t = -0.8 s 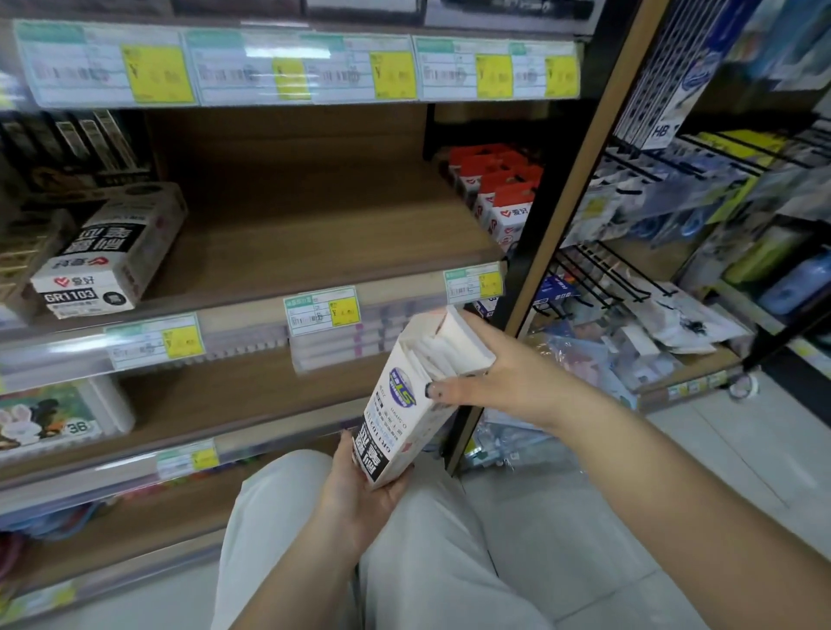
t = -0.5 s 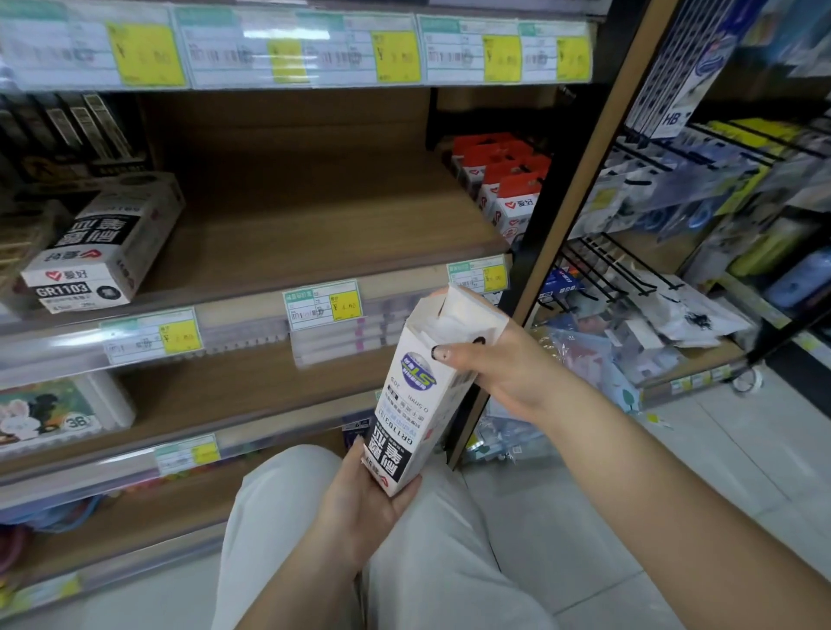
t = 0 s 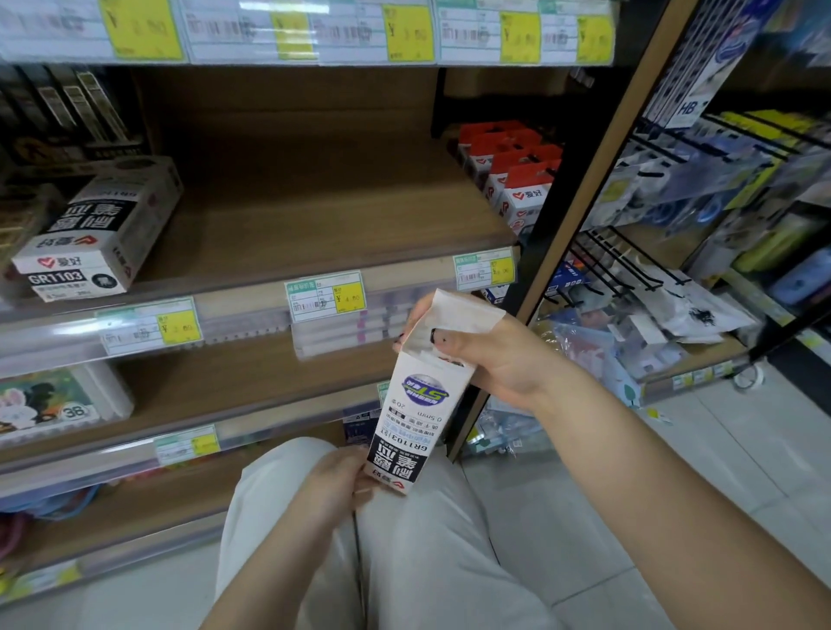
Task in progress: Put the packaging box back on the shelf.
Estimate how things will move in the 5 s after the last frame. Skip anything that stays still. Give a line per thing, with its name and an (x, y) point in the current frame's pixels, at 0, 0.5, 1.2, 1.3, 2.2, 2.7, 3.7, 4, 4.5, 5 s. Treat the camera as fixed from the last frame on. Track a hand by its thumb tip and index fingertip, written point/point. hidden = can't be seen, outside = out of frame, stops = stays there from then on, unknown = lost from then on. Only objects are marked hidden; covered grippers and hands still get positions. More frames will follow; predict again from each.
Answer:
white and black pen refill box: (421, 400) (411, 404) (409, 403) (407, 401) (410, 410) (413, 405) (408, 408) (411, 406) (407, 406) (402, 407)
left hand: (368, 436)/(384, 449) (402, 358)/(405, 318) (406, 333)/(416, 314) (395, 335)/(408, 312) (389, 358)/(399, 329) (394, 348)/(401, 334) (392, 342)/(394, 340) (389, 340)/(408, 321) (382, 343)/(394, 330) (379, 358)/(379, 351)
right hand: (423, 343)/(403, 321) (423, 293)/(376, 337) (415, 318)/(401, 300) (413, 328)/(397, 298) (420, 350)/(398, 338) (425, 342)/(408, 320) (429, 341)/(412, 322) (437, 342)/(419, 319) (435, 346)/(420, 326) (417, 348)/(405, 341)

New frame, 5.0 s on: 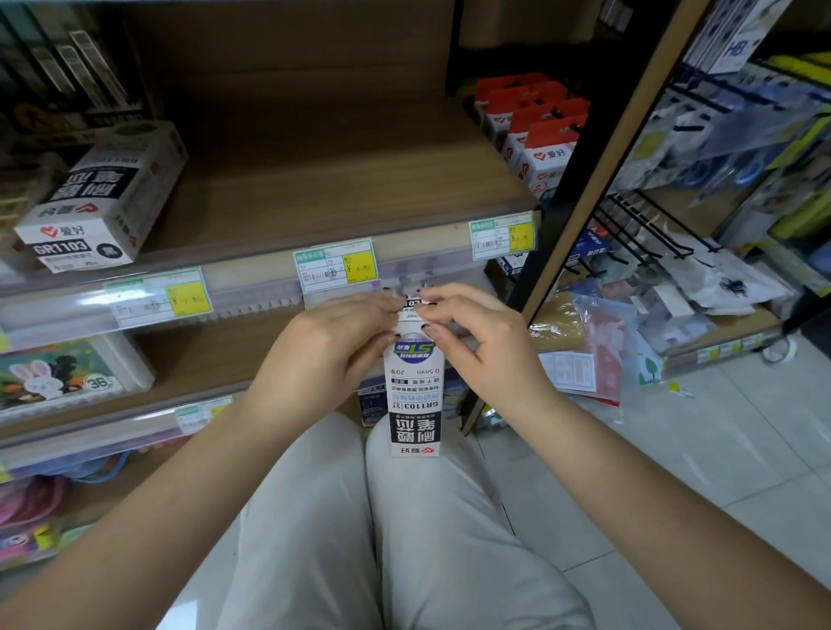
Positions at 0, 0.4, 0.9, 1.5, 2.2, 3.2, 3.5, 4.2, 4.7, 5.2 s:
white and black pen refill box: (415, 379) (417, 383) (420, 369) (341, 224) (304, 183) (297, 142) (294, 159) (289, 152) (294, 164) (251, 164)
white and black pen refill box: (105, 194) (105, 194) (105, 194) (105, 194) (105, 194) (105, 194) (105, 194) (175, 175) (190, 174) (190, 175)
left hand: (391, 329)/(391, 322) (408, 337)/(405, 320) (429, 367)/(433, 264) (244, 211)/(219, 175) (215, 113)/(242, 140) (291, 177)/(302, 178) (227, 182)/(187, 157) (225, 236)/(178, 204) (236, 225)/(188, 178) (233, 230)/(187, 187)
right hand: (431, 319)/(418, 311) (432, 322)/(420, 311) (414, 328)/(420, 243) (557, 138)/(478, 152) (389, 141)/(365, 108) (293, 190)/(304, 143) (283, 221)/(289, 162) (266, 211)/(265, 138) (286, 239)/(286, 161) (254, 235)/(243, 165)

